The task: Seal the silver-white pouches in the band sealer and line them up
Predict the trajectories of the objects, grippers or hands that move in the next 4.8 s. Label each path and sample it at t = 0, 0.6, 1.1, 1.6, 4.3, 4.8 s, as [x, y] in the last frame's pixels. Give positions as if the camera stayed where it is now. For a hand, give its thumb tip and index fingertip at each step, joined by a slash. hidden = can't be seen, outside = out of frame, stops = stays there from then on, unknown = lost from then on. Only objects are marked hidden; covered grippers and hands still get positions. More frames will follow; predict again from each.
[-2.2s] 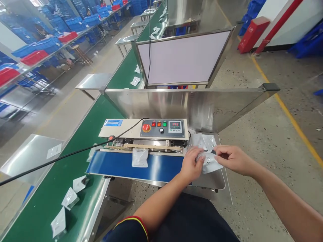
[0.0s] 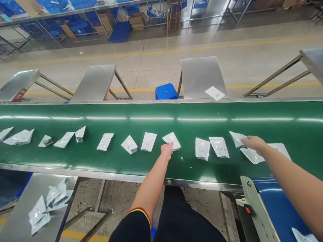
bunch of silver-white pouches: [172, 141] [160, 142] [165, 142] [150, 141] hidden hidden
bunch of silver-white pouches: [238, 139] [211, 148] [213, 146] [216, 143] hidden hidden
left hand: [174, 141]/[172, 143] [162, 144]/[161, 147] [166, 142]/[163, 144] [154, 142]/[151, 145] outside outside
right hand: [237, 139]/[240, 141] [211, 147]/[217, 148] unknown

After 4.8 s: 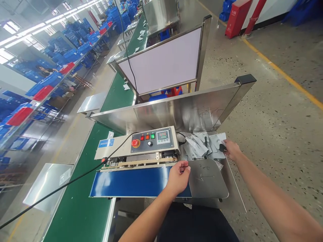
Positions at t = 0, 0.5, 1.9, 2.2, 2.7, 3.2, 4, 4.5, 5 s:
silver-white pouch: hidden hidden [123, 195] [64, 192] [64, 192] [64, 192] [64, 192] hidden hidden
silver-white pouch: hidden hidden [209, 146] [208, 155] [194, 173] [166, 172] [126, 175] stops
silver-white pouch: hidden hidden hidden hidden hidden [204, 147] [192, 175] [171, 171] [143, 175]
silver-white pouch: hidden hidden hidden hidden hidden hidden hidden [196, 146] [202, 154]
left hand: [191, 167]/[189, 164] [204, 171]/[204, 161] [160, 177]/[162, 173] [197, 167]/[196, 156] [187, 164]/[192, 171] [155, 172]/[155, 169] [188, 167]/[192, 170] [163, 164]/[166, 165] [196, 164]/[193, 150]

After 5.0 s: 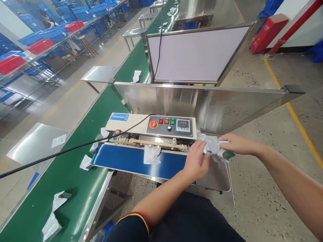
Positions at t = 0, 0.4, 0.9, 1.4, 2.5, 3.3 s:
silver-white pouch: [218, 148] [209, 162] [190, 162] [161, 158] hidden hidden
bunch of silver-white pouches: hidden hidden hidden hidden [88, 189] [65, 218]
bunch of silver-white pouches: hidden hidden hidden hidden [95, 167] [96, 204]
left hand: [210, 155]/[209, 143] [204, 160]/[204, 163] [187, 151]/[184, 155] unknown
right hand: [218, 147]/[225, 148] [218, 165]/[215, 164] [196, 154]/[199, 156] [145, 174]/[152, 174] [97, 163]/[99, 162] [95, 202]/[103, 196]

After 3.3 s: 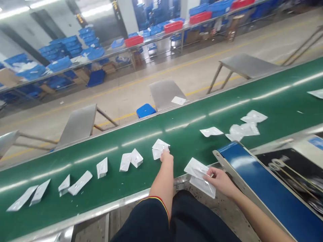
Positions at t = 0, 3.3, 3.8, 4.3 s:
left hand: [167, 145]/[165, 149] outside outside outside
right hand: [204, 176]/[210, 178] outside outside unknown

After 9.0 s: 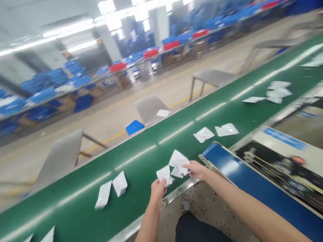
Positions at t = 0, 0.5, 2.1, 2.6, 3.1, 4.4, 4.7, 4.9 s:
bunch of silver-white pouches: [165, 175] outside hidden hidden hidden hidden hidden hidden
bunch of silver-white pouches: [180, 163] outside hidden hidden hidden hidden hidden hidden
left hand: [168, 179]/[166, 180] outside outside outside unknown
right hand: [179, 165]/[184, 165] outside outside unknown

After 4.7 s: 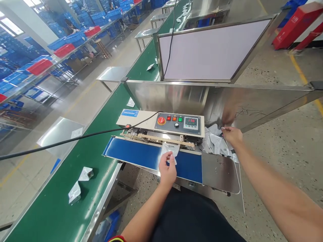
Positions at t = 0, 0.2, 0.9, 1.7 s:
silver-white pouch: [171, 152] [159, 150] stops
silver-white pouch: [216, 130] [229, 133] [214, 169] [167, 152]
left hand: [171, 155]/[172, 153] [194, 156]/[196, 152] [206, 160]/[207, 165] [170, 156]/[172, 155]
right hand: [223, 128]/[222, 129] [233, 135]/[231, 134] [222, 166]/[221, 168] [209, 146]/[214, 147]

